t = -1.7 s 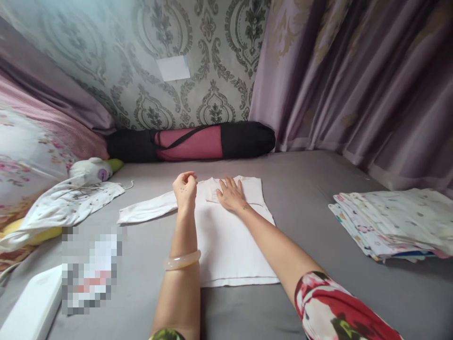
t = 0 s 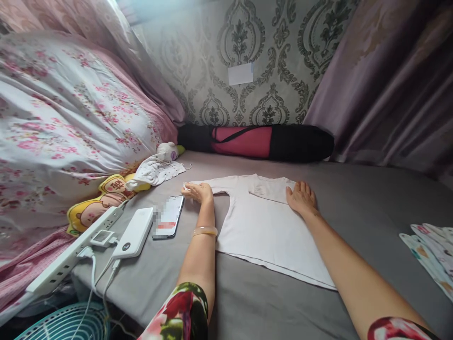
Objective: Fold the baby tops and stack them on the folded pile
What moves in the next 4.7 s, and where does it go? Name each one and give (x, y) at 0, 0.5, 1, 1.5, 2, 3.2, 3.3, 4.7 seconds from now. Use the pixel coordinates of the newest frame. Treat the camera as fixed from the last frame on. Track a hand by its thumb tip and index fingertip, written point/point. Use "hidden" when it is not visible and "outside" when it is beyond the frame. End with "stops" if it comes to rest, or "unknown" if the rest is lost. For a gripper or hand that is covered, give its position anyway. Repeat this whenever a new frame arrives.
left hand: (202, 187)/(191, 184) (202, 188)/(189, 188) (202, 182)/(198, 180) (201, 169)/(200, 164) (221, 160)/(221, 156) (233, 178)/(235, 173) (237, 185)/(239, 175) (258, 193)/(259, 184)
right hand: (289, 187)/(298, 183) (283, 185)/(288, 177) (247, 187)/(250, 180) (233, 189)/(235, 186) (227, 195)/(233, 178) (280, 181)/(272, 180) (280, 183)/(276, 179) (261, 195)/(259, 185)

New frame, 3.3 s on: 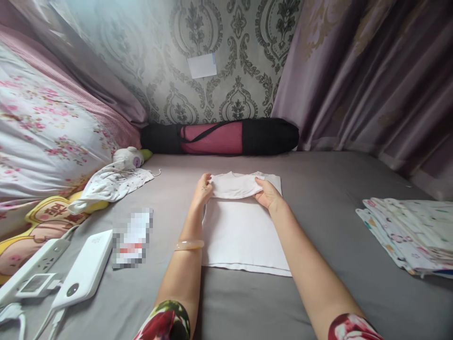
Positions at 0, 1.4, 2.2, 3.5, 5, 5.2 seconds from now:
left hand: (212, 186)/(213, 175) (235, 191)/(235, 181) (220, 186)/(216, 180) (231, 187)/(226, 181) (224, 186)/(221, 181) (223, 186)/(220, 180)
right hand: (254, 178)/(250, 174) (237, 193)/(235, 182) (250, 189)/(255, 180) (237, 191)/(238, 181) (249, 186)/(253, 179) (256, 184)/(261, 177)

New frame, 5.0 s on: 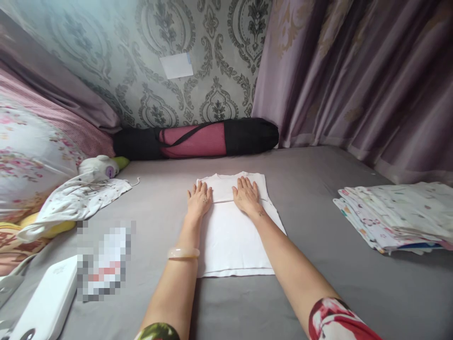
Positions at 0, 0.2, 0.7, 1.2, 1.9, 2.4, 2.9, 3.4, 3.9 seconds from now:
left hand: (210, 189)/(206, 184) (209, 189)/(205, 183) (209, 189)/(207, 186) (204, 209)/(198, 196) (186, 265)/(183, 251) (188, 277)/(190, 256) (185, 271)/(186, 260) (188, 241)/(187, 243) (185, 242)/(187, 240)
right hand: (235, 187)/(239, 179) (242, 184)/(247, 176) (242, 185)/(247, 178) (259, 214)/(258, 199) (297, 272)/(284, 254) (305, 272)/(292, 272) (298, 272)/(292, 268) (299, 264)/(294, 267) (295, 235)/(291, 241)

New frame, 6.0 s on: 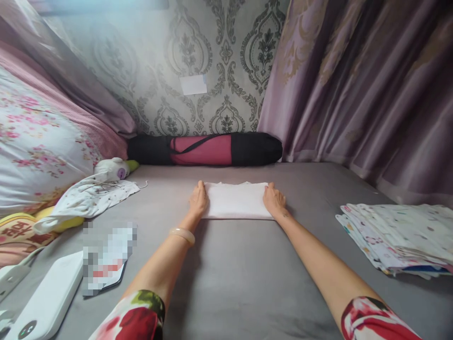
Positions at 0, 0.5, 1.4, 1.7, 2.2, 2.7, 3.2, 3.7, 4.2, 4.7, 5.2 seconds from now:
left hand: (204, 189)/(205, 187) (204, 189)/(204, 189) (229, 199)/(229, 191) (229, 197)/(225, 190) (223, 195)/(215, 190) (212, 199)/(207, 191) (221, 193)/(217, 189) (230, 193)/(227, 184) (214, 195)/(208, 189) (218, 192)/(212, 186) unknown
right hand: (267, 188)/(269, 189) (267, 190)/(269, 190) (233, 198)/(230, 191) (232, 198)/(233, 190) (250, 197)/(255, 189) (261, 198)/(266, 190) (257, 192)/(260, 185) (239, 194)/(239, 185) (255, 194)/(260, 187) (252, 192)/(256, 184) (246, 198)/(249, 190)

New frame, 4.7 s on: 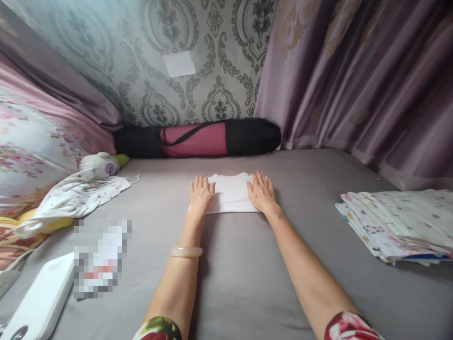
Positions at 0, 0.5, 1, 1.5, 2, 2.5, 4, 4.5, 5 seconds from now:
right hand: (249, 183)/(254, 175) (243, 189)/(246, 181) (238, 189)/(240, 179) (238, 190)/(239, 181) (228, 195)/(228, 185) (226, 193)/(224, 179) (241, 185)/(246, 177) (252, 181)/(257, 174) (257, 179)/(257, 175)

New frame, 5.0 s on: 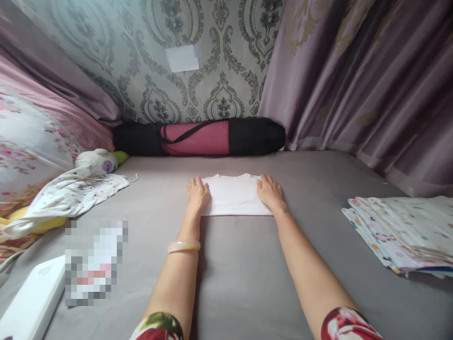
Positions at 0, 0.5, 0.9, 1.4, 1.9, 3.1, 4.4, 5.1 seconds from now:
white long-sleeved baby top: (234, 195) (235, 195) (235, 192) (242, 177) (248, 218) (244, 225) stops
left hand: (205, 184)/(199, 178) (201, 185)/(199, 173) (206, 179)/(206, 177) (206, 173)/(204, 164) (202, 226)/(210, 222) (240, 217)/(239, 202) (239, 212)/(240, 201) (237, 212)/(234, 203)
right hand: (260, 181)/(260, 176) (260, 180)/(259, 175) (262, 176)/(263, 173) (280, 170)/(283, 168) (294, 225)/(284, 221) (245, 219)/(241, 203) (250, 213)/(248, 198) (257, 211)/(256, 198)

